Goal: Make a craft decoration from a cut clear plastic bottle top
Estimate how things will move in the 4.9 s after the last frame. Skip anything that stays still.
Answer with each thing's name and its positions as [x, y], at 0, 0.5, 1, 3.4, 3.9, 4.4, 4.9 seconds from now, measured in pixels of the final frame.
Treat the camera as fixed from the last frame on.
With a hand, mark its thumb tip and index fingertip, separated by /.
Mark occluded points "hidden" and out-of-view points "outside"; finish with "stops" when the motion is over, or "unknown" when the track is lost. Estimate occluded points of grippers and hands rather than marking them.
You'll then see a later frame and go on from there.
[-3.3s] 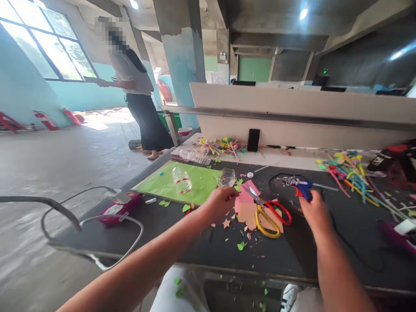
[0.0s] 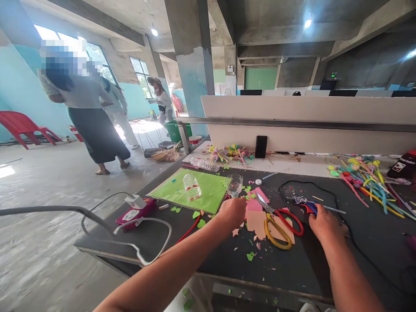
cut clear plastic bottle top: [235, 185] [235, 185] hidden [279, 199] [278, 199] [282, 198] [286, 194]
left hand: [246, 209]/[243, 204] [236, 199]/[227, 182] unknown
right hand: [314, 213]/[315, 206] [314, 214]/[314, 205] [315, 208]/[318, 200] [278, 216]/[277, 202] [277, 217]/[279, 204] [280, 214]/[280, 203] [286, 208]/[283, 200]

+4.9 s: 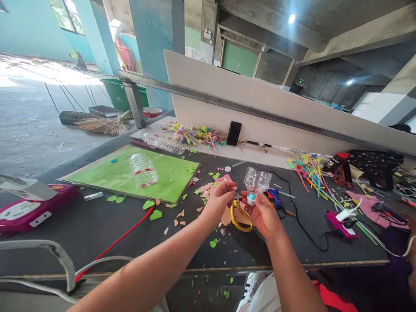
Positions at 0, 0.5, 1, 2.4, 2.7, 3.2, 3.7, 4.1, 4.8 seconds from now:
cut clear plastic bottle top: [256, 184] [253, 186] [256, 186] [241, 188] [241, 188] [239, 189] [243, 193] stops
left hand: [237, 193]/[235, 187] [236, 190]/[237, 186] [237, 193]/[239, 191] [245, 202]/[240, 180] [244, 202]/[238, 179] [242, 202]/[238, 180] [246, 202]/[245, 191] [244, 199]/[244, 191] [242, 198]/[244, 191]
right hand: [255, 196]/[252, 189] [256, 197]/[248, 194] [258, 197]/[246, 195] [244, 202]/[243, 189] [243, 202]/[243, 189] [248, 201]/[250, 186] [255, 200]/[254, 202] [258, 197]/[258, 200] [260, 200]/[257, 200]

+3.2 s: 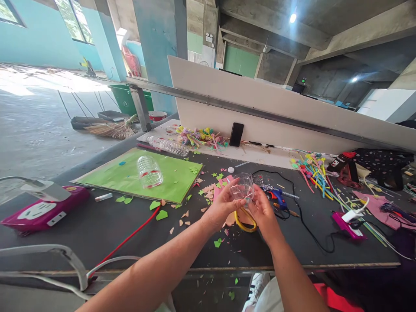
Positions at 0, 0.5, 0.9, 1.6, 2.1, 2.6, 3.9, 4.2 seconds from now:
left hand: [245, 201]/[241, 180] [249, 202]/[248, 191] [247, 199]/[247, 191] [245, 197]/[247, 191] [246, 201]/[244, 182] [248, 204]/[243, 181] [247, 206]/[235, 178] unknown
right hand: [251, 201]/[253, 187] [258, 200]/[257, 202] [261, 197]/[261, 200] [263, 200]/[260, 200] [262, 200]/[259, 201] [259, 202]/[256, 200] [258, 201]/[260, 194] [253, 200]/[248, 203]

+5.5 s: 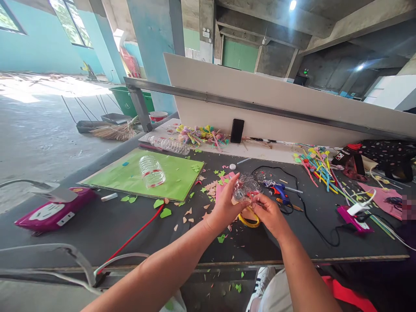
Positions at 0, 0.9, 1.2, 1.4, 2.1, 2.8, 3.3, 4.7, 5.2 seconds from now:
cut clear plastic bottle top: [246, 189] [256, 207] [255, 200] [247, 189] [252, 191] [250, 193] [252, 190] [257, 186] [252, 187]
left hand: [249, 202]/[240, 174] [250, 215]/[255, 186] [253, 215]/[246, 178] [250, 203]/[243, 173] [242, 193]/[246, 177] [241, 186]/[249, 185] [234, 185]/[236, 174] [242, 191]/[241, 176] [255, 208]/[255, 189]
right hand: [251, 204]/[250, 207] [264, 197]/[260, 195] [274, 190]/[265, 184] [275, 190]/[265, 179] [258, 200]/[249, 189] [254, 201]/[244, 191] [258, 196]/[249, 192] [262, 194]/[254, 185] [258, 203]/[254, 182]

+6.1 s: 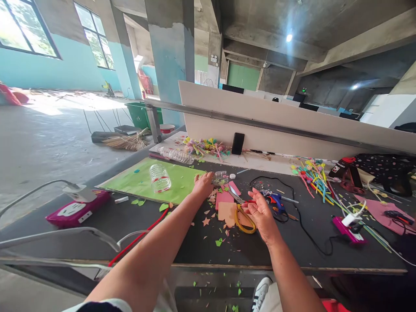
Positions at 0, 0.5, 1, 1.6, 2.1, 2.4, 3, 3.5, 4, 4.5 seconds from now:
small green paper cutout: hidden hidden hidden hidden hidden hidden [251, 201] [251, 202] [221, 172] hidden
left hand: [214, 185]/[216, 175] [229, 175]/[231, 161] [219, 179]/[224, 173] [222, 185]/[226, 188] [234, 197]/[232, 195] [230, 194]/[232, 193] [252, 198]/[250, 201] [252, 202]/[248, 206] [221, 171]/[220, 174] [215, 178]/[213, 177]
right hand: [250, 203]/[252, 189] [300, 199]/[303, 190] [248, 208]/[243, 201] [247, 216]/[240, 207] [247, 217]/[241, 207] [248, 216]/[242, 208] [252, 200]/[251, 201] [250, 202]/[251, 206] stops

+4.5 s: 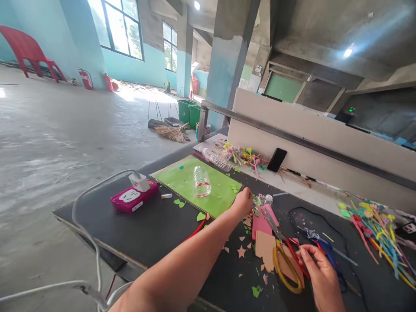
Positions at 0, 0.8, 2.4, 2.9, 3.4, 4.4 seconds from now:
cut clear plastic bottle top: hidden [287, 208] [303, 226] [301, 225] [304, 224] [309, 222]
left hand: [255, 197]/[253, 196] [282, 213]/[282, 212] [281, 224]/[298, 217] [276, 223]/[295, 217] [278, 213]/[291, 202] [284, 228]/[301, 219]

